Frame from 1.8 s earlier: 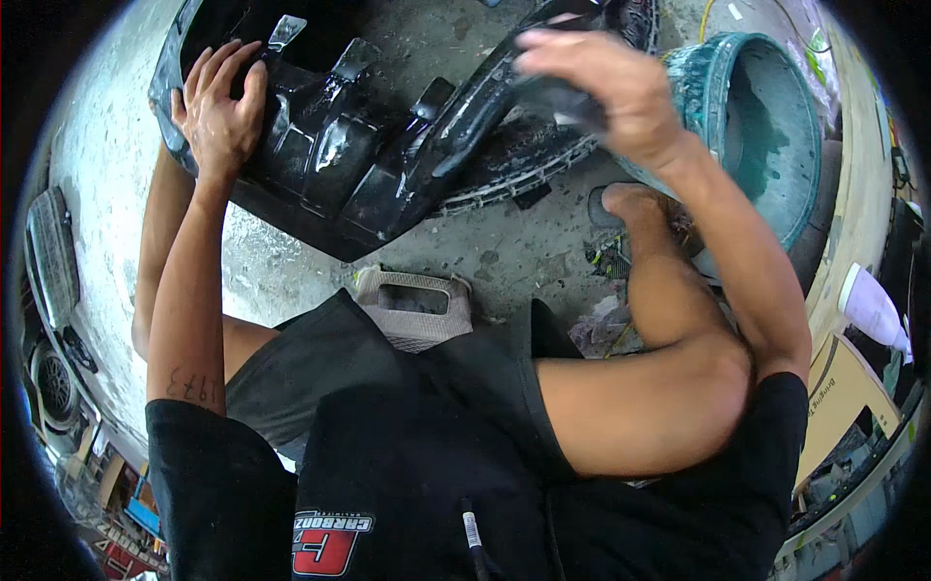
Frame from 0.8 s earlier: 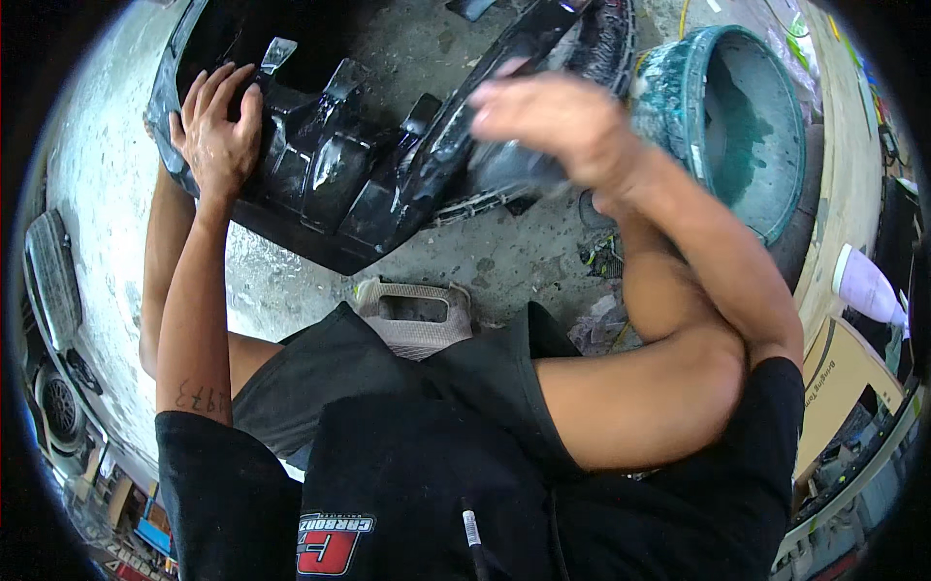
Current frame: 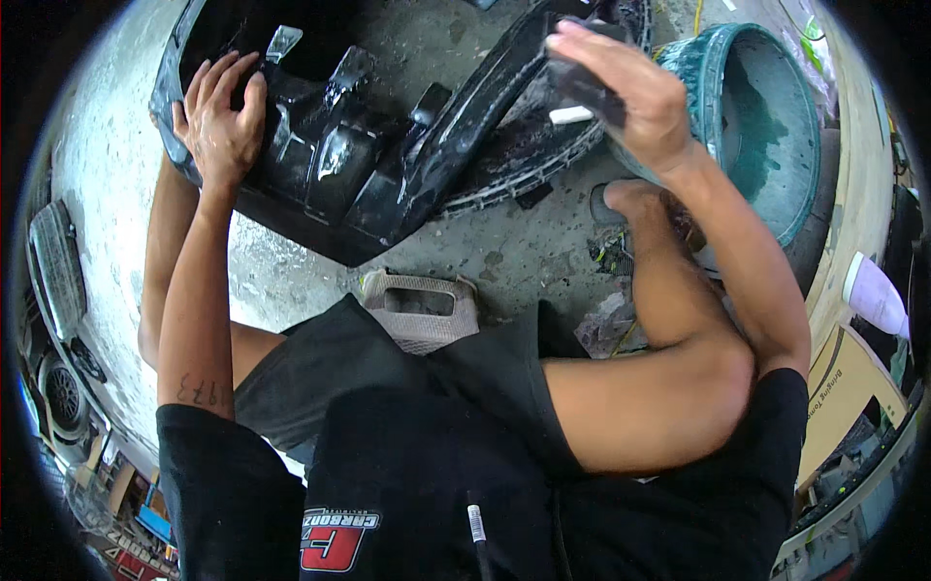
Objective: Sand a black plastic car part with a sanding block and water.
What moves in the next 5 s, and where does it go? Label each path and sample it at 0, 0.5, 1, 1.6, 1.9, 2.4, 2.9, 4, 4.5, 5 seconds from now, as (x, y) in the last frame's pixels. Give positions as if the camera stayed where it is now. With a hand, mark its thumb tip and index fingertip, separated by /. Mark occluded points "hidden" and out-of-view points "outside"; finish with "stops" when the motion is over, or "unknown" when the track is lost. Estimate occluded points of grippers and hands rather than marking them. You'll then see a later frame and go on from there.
black sandpaper-wrapped sanding block: (585, 76) (497, 189) (522, 108) (778, 5) (750, 5) (690, 13) (610, 36) outside hidden hidden
left hand: (257, 83)/(250, 55) (254, 86)/(248, 60) (256, 85)/(250, 60) (258, 83)/(251, 57) (265, 82)/(256, 55) (277, 70)/(261, 46) (297, 75)/(292, 80) (266, 84)/(259, 67) (414, 200)/(398, 135) (417, 200)/(449, 173)
right hand: (563, 80)/(529, 48) (513, 142)/(479, 121) (530, 76)/(517, 53) (768, 18)/outside (721, 125)/(722, 117) (726, 104)/(712, 93) (599, 40)/(591, 29) (691, 26)/outside (696, 45)/(699, 31) unknown

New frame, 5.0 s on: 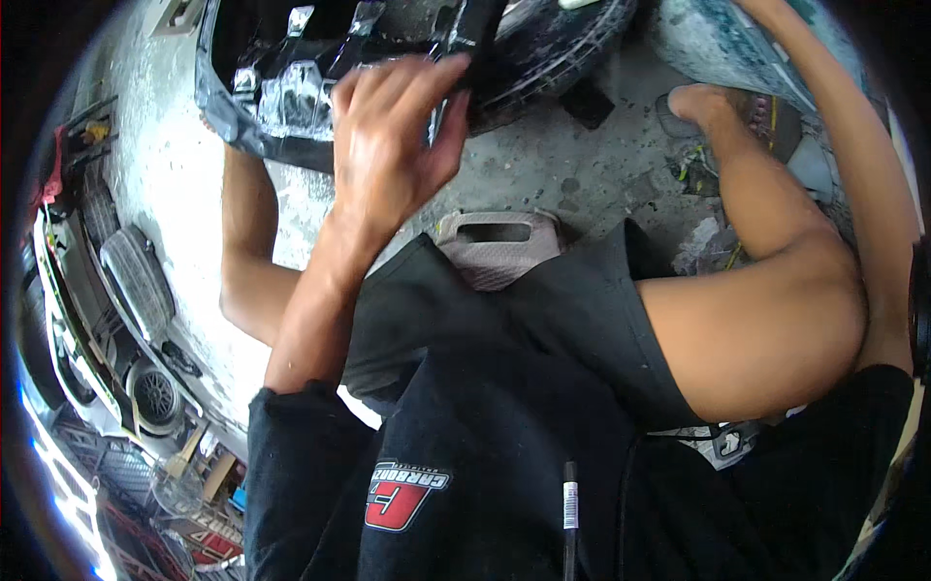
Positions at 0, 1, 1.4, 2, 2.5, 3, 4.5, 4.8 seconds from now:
small white chalk-like stick: (575, 3) (504, 55) (473, 82) (440, 144) (448, 112) (581, 9) (567, 15) (567, 15)
left hand: (450, 104)/(469, 67) outside (452, 98)/(456, 71) (446, 149)/(439, 126) (456, 125)/(447, 104) (563, 23)/outside (311, 18)/(268, 8) (324, 29)/(306, 17)

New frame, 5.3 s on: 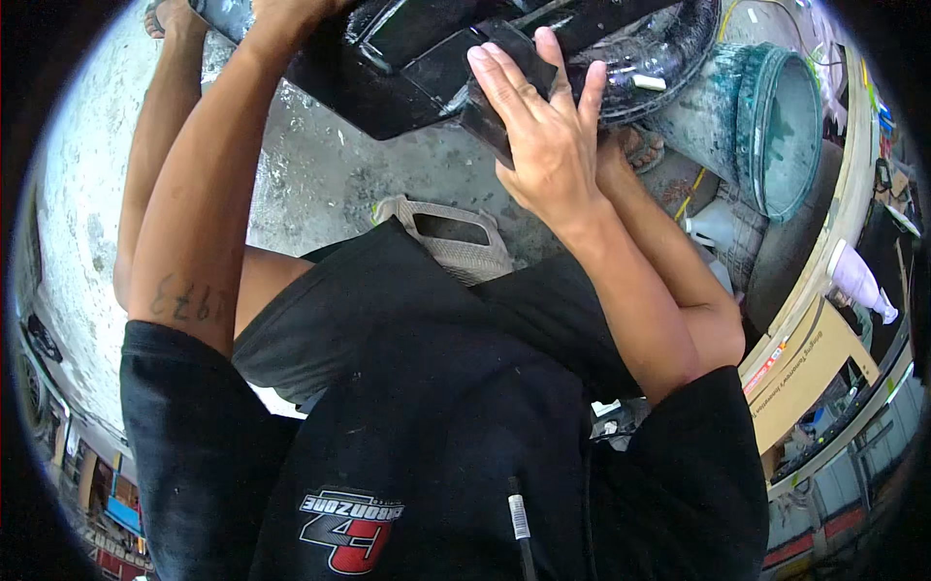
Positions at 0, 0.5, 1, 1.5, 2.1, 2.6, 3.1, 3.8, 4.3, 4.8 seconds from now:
black sandpaper-wrapped sanding block: (503, 90) (660, 93) (768, 119) (817, 140) (530, 128) (507, 136) (650, 86) (443, 189) stops
small white chalk-like stick: (649, 83) (649, 83) (649, 83) (649, 83) (649, 83) (649, 83) hidden hidden (536, 83) (488, 74)
left hand: outside outside outside outside outside outside outside (618, 82)/(623, 68) (510, 97)/(509, 74) (467, 93)/(457, 81)
right hand: (485, 152)/(475, 74) (593, 142)/(612, 68) (705, 103)/(717, 108) (811, 130)/(804, 114) (535, 132)/(498, 101) (515, 123)/(470, 103) (615, 113)/(607, 77) (442, 200)/(435, 183) (449, 197)/(446, 194) (453, 194)/(452, 190)

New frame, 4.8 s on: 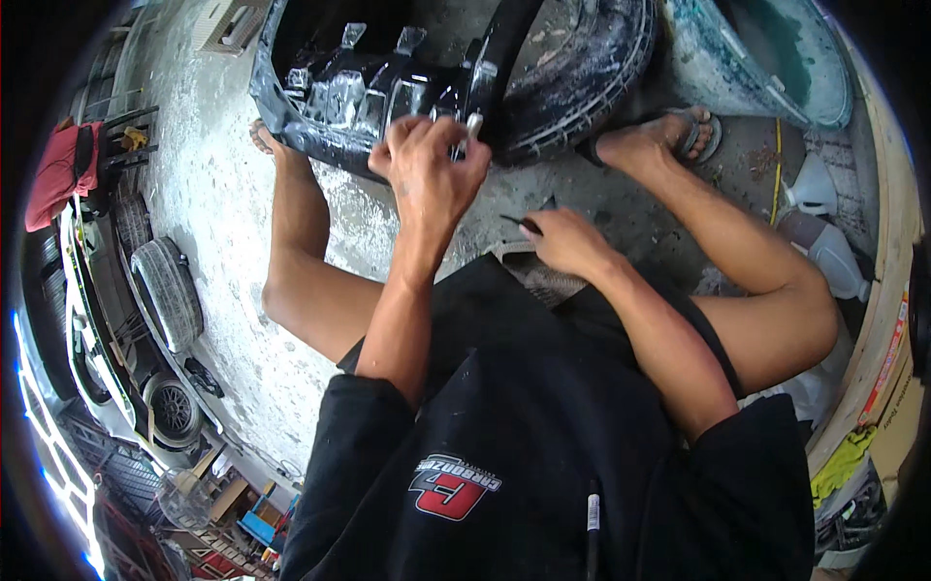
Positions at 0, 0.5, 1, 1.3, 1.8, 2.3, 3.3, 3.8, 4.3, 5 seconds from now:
black sandpaper-wrapped sanding block: (522, 224) (519, 230) (517, 227) (521, 221) (501, 216) (551, 205) (489, 156) (562, 237) (691, 264) (760, 267)
small white chalk-like stick: (473, 128) (470, 126) (488, 67) (482, 130) hidden hidden hidden hidden hidden hidden
left hand: (474, 146)/(462, 141) (476, 146)/(459, 140) (480, 91)/(482, 75) (463, 147)/(475, 130) (497, 146)/(502, 137) (615, 93)/(622, 67) (381, 65)/(373, 29) (369, 59)/(341, 38) (578, 165)/(579, 132) (615, 141)/(609, 121)
right hand: (524, 229)/(528, 227) (524, 234)/(527, 231) (522, 235)/(526, 230) (533, 233)/(528, 226) (505, 224)/(510, 222) (520, 217)/(524, 205) (495, 193)/(466, 136) (549, 249)/(548, 213) (689, 242)/(657, 193) (765, 255)/(729, 213)

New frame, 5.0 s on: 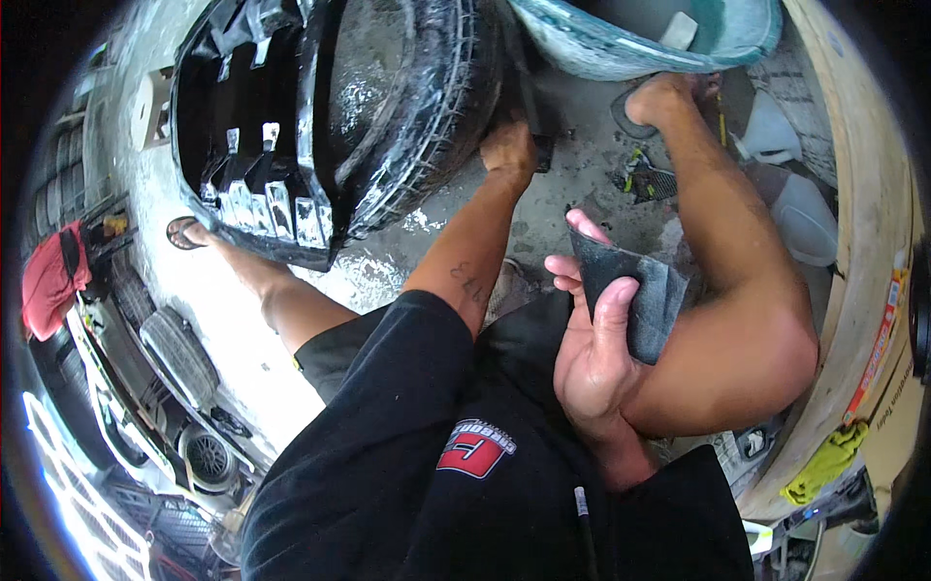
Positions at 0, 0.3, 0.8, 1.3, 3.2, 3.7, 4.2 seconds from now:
black sandpaper-wrapped sanding block: (633, 293) (618, 297) (599, 293) (545, 306) (378, 204) (374, 244) (378, 234)
left hand: (524, 139)/(515, 119) (541, 135)/(530, 111) (464, 66)/(437, 53) (352, 151)/(313, 129) unknown
right hand: (632, 281)/(590, 230) (619, 282)/(576, 233) (591, 274)/(559, 236) (511, 296)/(489, 244) (402, 216)/(348, 204) (381, 243)/(336, 234) (384, 236)/(354, 234)

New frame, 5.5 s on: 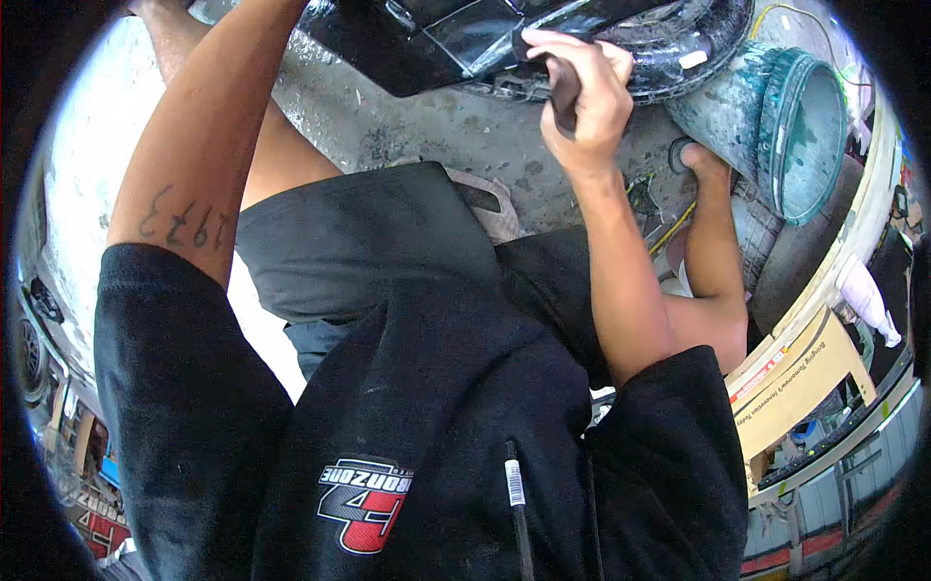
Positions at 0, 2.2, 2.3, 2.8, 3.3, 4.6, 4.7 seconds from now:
black sandpaper-wrapped sanding block: (556, 80) (497, 145) (564, 126) (524, 100) (550, 77) (486, 127) (482, 128)
right hand: (522, 95)/(508, 68) (479, 161)/(467, 135) (539, 125)/(536, 91) (521, 108)/(528, 33) (532, 99)/(539, 34) (514, 118)/(483, 77) (514, 121)/(475, 82)

